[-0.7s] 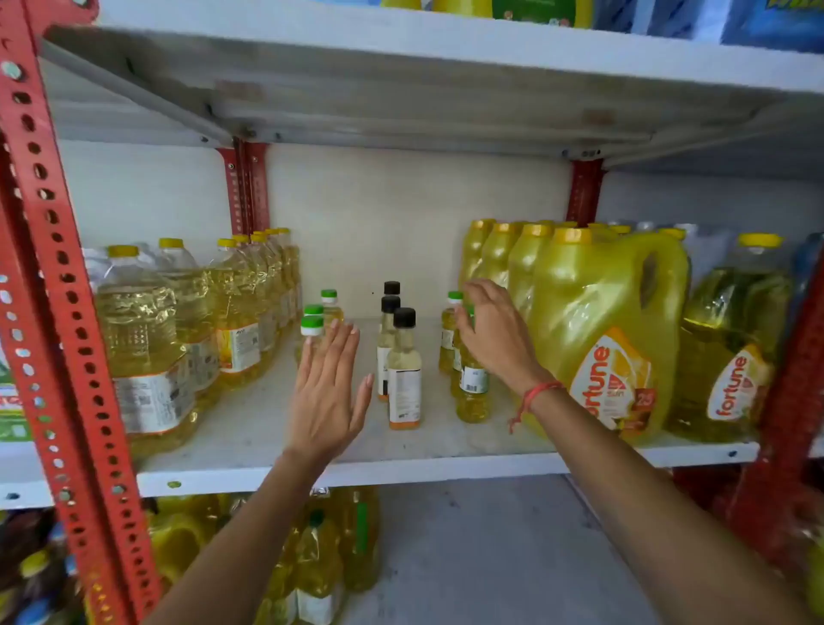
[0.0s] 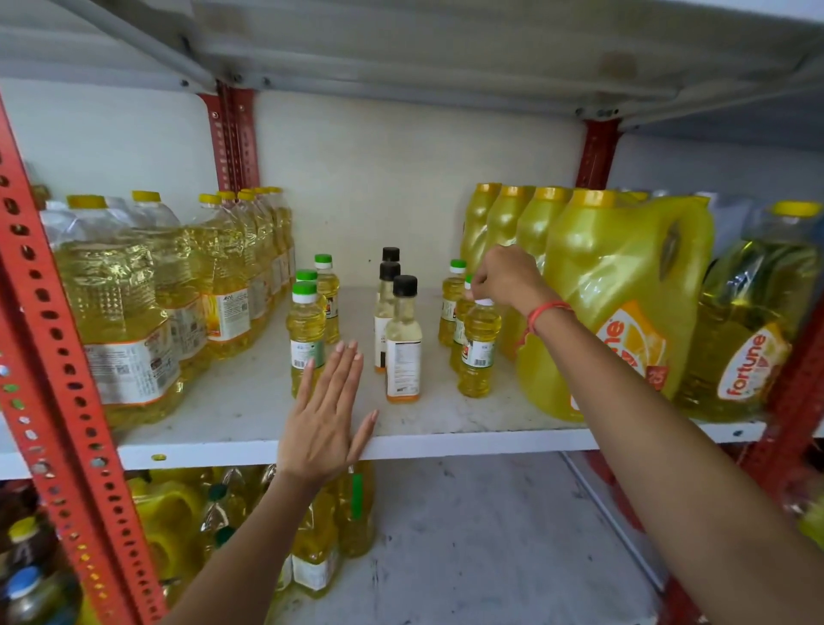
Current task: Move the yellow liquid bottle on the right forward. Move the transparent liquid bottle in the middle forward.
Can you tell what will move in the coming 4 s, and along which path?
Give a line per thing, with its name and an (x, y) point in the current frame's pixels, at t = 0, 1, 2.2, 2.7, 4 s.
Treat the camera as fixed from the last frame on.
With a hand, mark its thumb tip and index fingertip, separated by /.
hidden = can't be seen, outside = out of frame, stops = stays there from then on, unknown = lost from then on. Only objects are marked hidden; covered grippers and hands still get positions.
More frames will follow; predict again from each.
small yellow oil bottle with green cap: (479, 347) (478, 352) (499, 373) stops
clear bottle with black cap and white label: (403, 343) (403, 343) (403, 343) (405, 347) (384, 349)
left hand: (376, 401)/(354, 349) (376, 401)/(353, 351) (375, 402)/(352, 353) (345, 386)/(324, 332) (339, 413)/(318, 355)
right hand: (464, 297)/(478, 282) (481, 312)/(481, 294) (498, 324)/(499, 306) (400, 285)/(417, 266) (368, 301)/(384, 280)

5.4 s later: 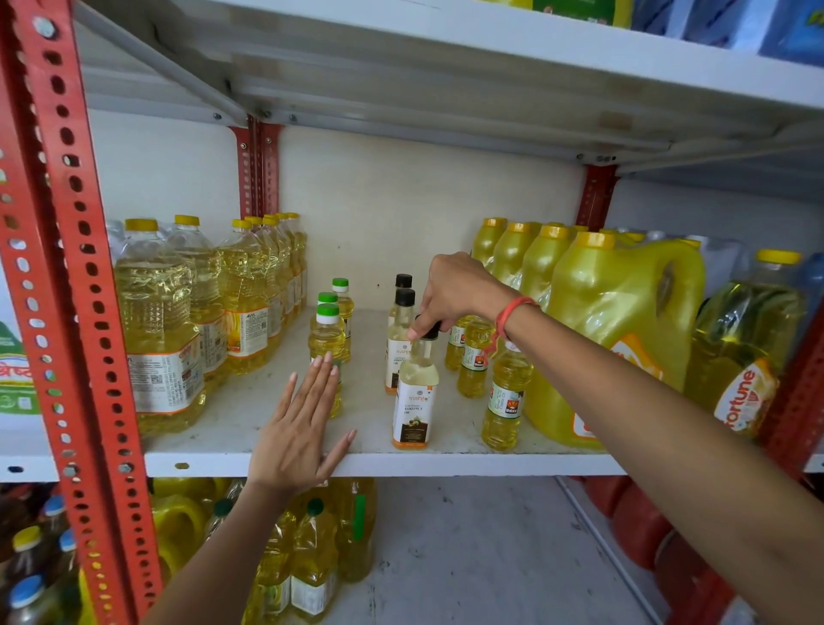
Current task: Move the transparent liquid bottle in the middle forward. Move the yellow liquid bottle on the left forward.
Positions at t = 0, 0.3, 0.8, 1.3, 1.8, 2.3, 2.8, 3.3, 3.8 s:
small yellow oil bottle with green cap: (327, 353) (327, 353) (327, 353) (327, 353) (323, 363) (320, 365) (317, 366) (315, 375) (311, 390)
left hand: (353, 422)/(333, 365) (353, 422)/(331, 366) (354, 422)/(331, 368) (307, 402)/(268, 350) (280, 401)/(264, 353) stops
right hand: (403, 337)/(425, 314) (402, 338)/(423, 313) (400, 340)/(422, 311) (355, 291)/(383, 284) (302, 316)/(328, 299) (323, 321)/(315, 309) (315, 319)/(316, 305) (302, 328)/(322, 309) (296, 339)/(313, 321)

